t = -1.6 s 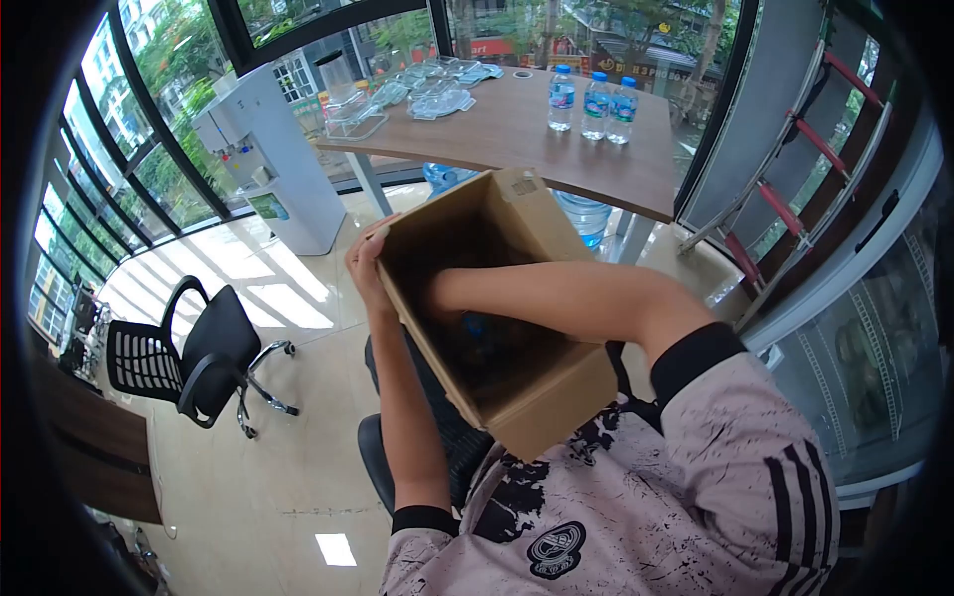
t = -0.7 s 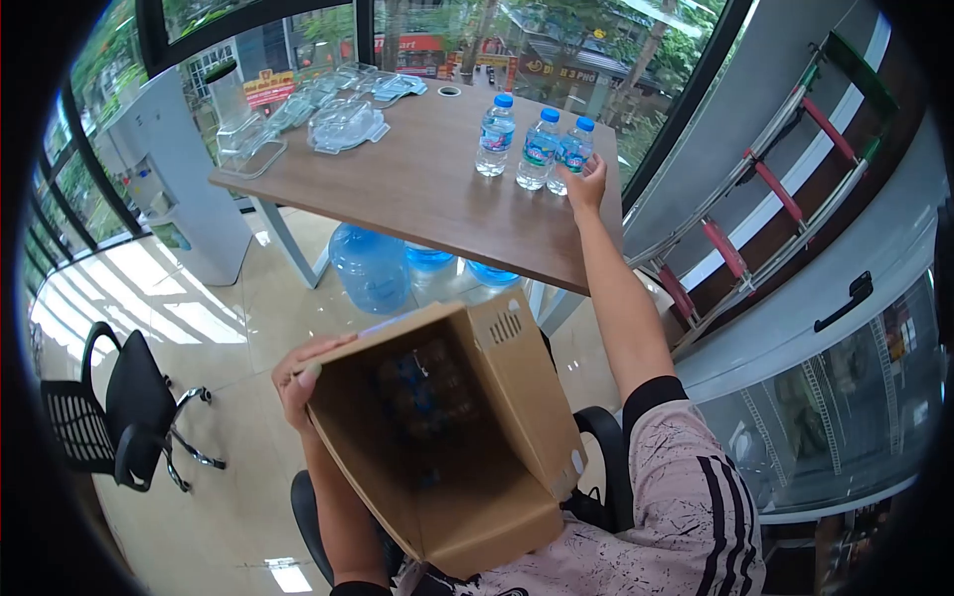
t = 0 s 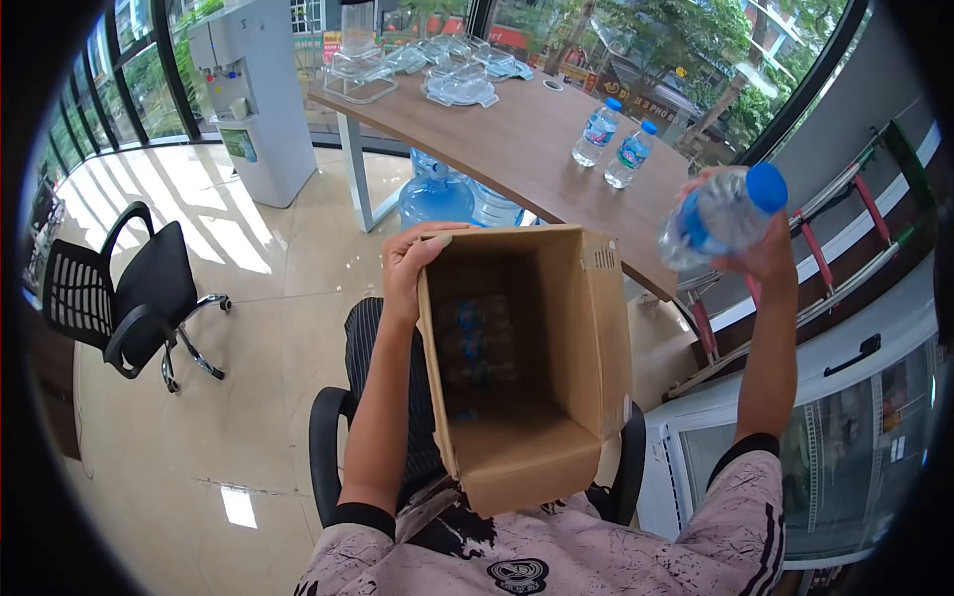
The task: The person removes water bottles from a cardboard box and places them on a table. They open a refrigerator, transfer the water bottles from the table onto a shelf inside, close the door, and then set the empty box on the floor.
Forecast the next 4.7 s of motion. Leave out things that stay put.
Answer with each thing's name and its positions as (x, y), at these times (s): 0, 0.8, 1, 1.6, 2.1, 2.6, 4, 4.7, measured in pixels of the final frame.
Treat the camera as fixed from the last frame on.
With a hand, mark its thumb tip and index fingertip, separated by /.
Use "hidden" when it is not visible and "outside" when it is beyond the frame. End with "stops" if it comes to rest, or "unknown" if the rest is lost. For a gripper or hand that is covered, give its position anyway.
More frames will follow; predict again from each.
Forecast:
cardboard box: (522, 365) (521, 396) (516, 393) (513, 379) (515, 383) (514, 373) (518, 328) (509, 390)
small water bottle with blue cap: (629, 156) (629, 156) (629, 156) (629, 156) (629, 156) (629, 156) (631, 154) (540, 366)
left hand: (437, 243)/(462, 230) (433, 267)/(456, 251) (420, 270)/(444, 249) (416, 266)/(441, 246) (415, 268)/(439, 247) (411, 247)/(440, 230) (412, 241)/(441, 228) (424, 232)/(451, 222)
right hand: (709, 257)/(717, 183) (481, 322)/(458, 295) (428, 290)/(423, 266) (430, 272)/(433, 247) (447, 272)/(445, 267) (429, 276)/(430, 261) (612, 154)/(642, 160) (593, 393)/(553, 327)

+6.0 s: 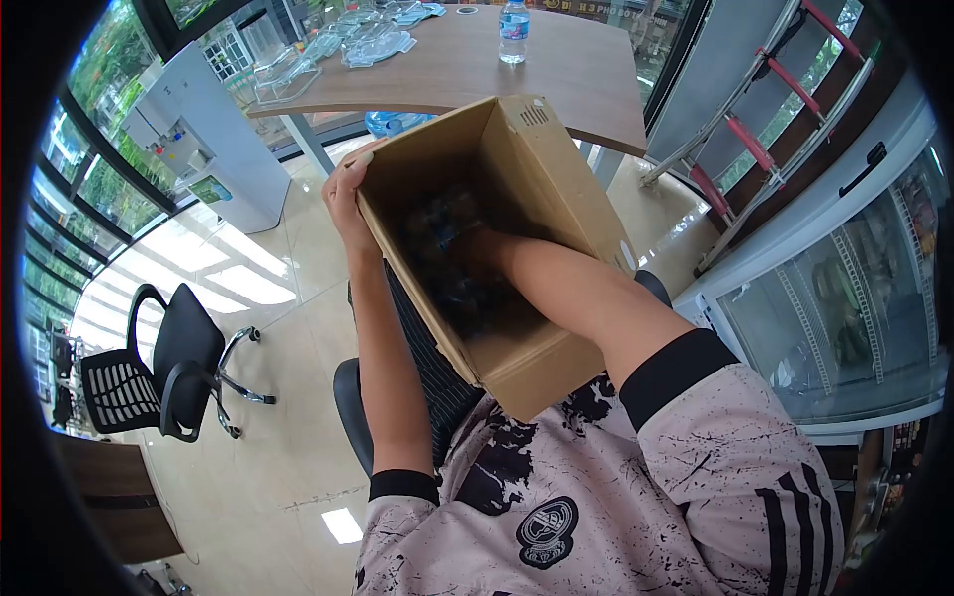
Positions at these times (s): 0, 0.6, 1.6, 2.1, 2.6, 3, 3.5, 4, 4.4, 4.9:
cardboard box: (492, 253) (495, 255) (473, 227) (451, 212) (435, 240) (443, 264) (459, 253) (465, 239) (467, 231) (451, 238)
small water bottle with blue cap: (513, 30) (513, 30) (512, 30) (510, 31) (472, 23) (371, 207) (446, 233) hidden hidden hidden
left hand: (350, 166)/(381, 146) (357, 165)/(384, 147) (350, 174)/(372, 159) (340, 182)/(359, 166) (313, 203)/(332, 185) (301, 200)/(318, 181) (319, 181)/(336, 162) (336, 167)/(356, 151) (343, 160)/(360, 146) (332, 168)/(345, 153)
right hand: (473, 272)/(463, 262) (479, 280)/(463, 263) (501, 46)/(542, 43) (495, 41)/(532, 30) (471, 40)/(477, 21) (457, 196)/(391, 179) (458, 241)/(429, 235) (455, 245)/(431, 233) (458, 247)/(434, 235) (426, 166)/(447, 126)

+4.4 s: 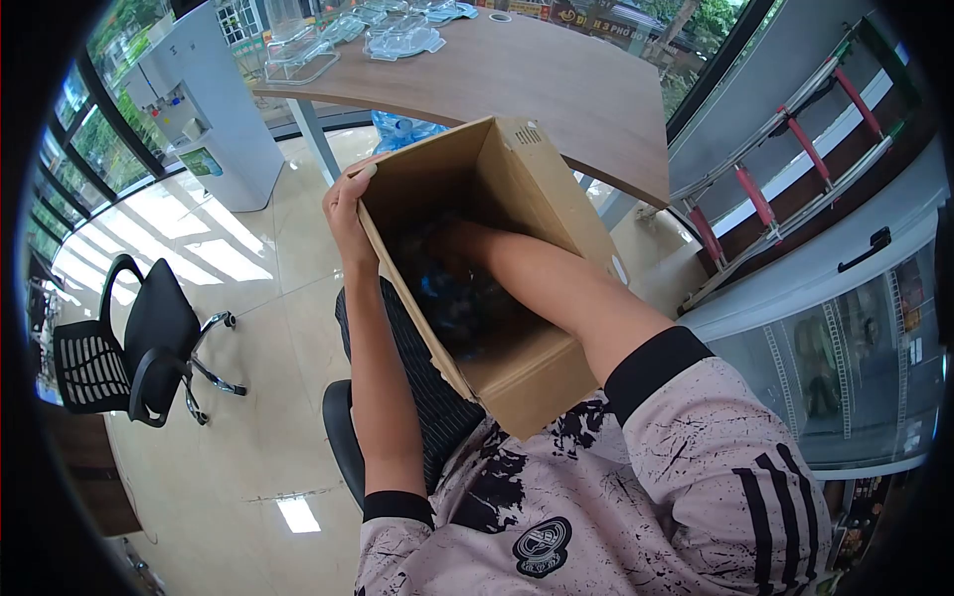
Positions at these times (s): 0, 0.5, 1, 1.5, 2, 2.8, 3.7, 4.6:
cardboard box: (489, 273) (477, 277) (426, 245) (335, 228) (319, 264) (337, 285) (334, 274) (334, 282)
left hand: (362, 175)/(382, 159) (348, 181)/(364, 165) (299, 194)/(266, 181) (273, 370)/(245, 383) (297, 414)/(252, 427) (310, 388)/(307, 382) (358, 323)/(341, 304) (290, 313)/(293, 323)
right hand: (459, 270)/(435, 252) (461, 202)/(490, 160) (482, 190)/(509, 183) (353, 173)/(371, 170) (349, 256)/(355, 264) (360, 266)/(383, 275) (352, 255)/(346, 247) (361, 288)/(348, 264)

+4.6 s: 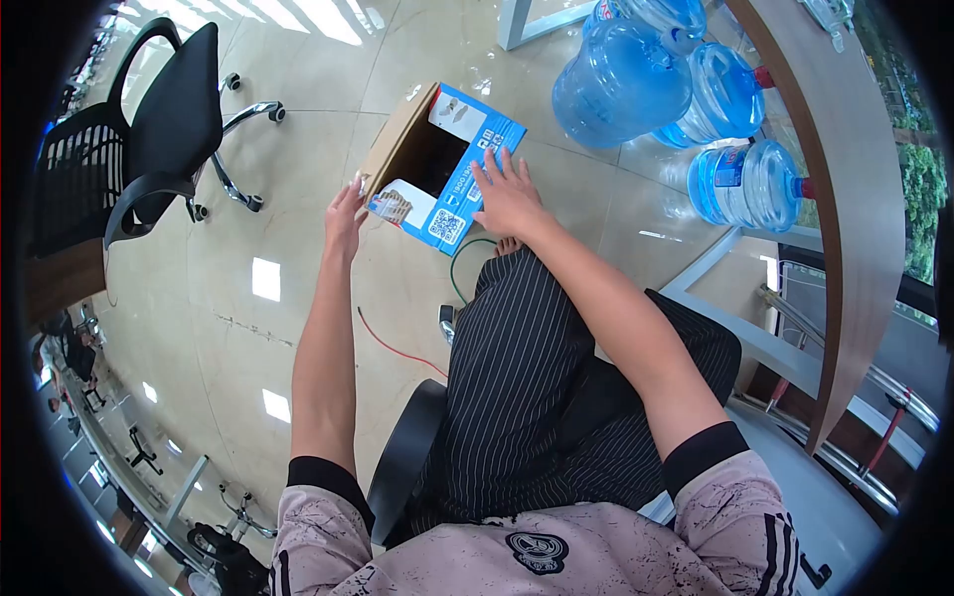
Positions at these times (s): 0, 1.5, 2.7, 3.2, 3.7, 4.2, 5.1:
cardboard box: (440, 167) (459, 172) (451, 271) stops
left hand: (354, 182)/(352, 185) (440, 214)/(435, 169) (539, 360)/(527, 304) (483, 397)/(453, 340) (426, 434)/(393, 391) (421, 444)/(385, 402) (487, 416)/(458, 364)
right hand: (478, 213)/(478, 163) (608, 397)/(641, 374) (602, 397)/(620, 373) (587, 399)/(598, 376) (554, 410)/(563, 378) unknown

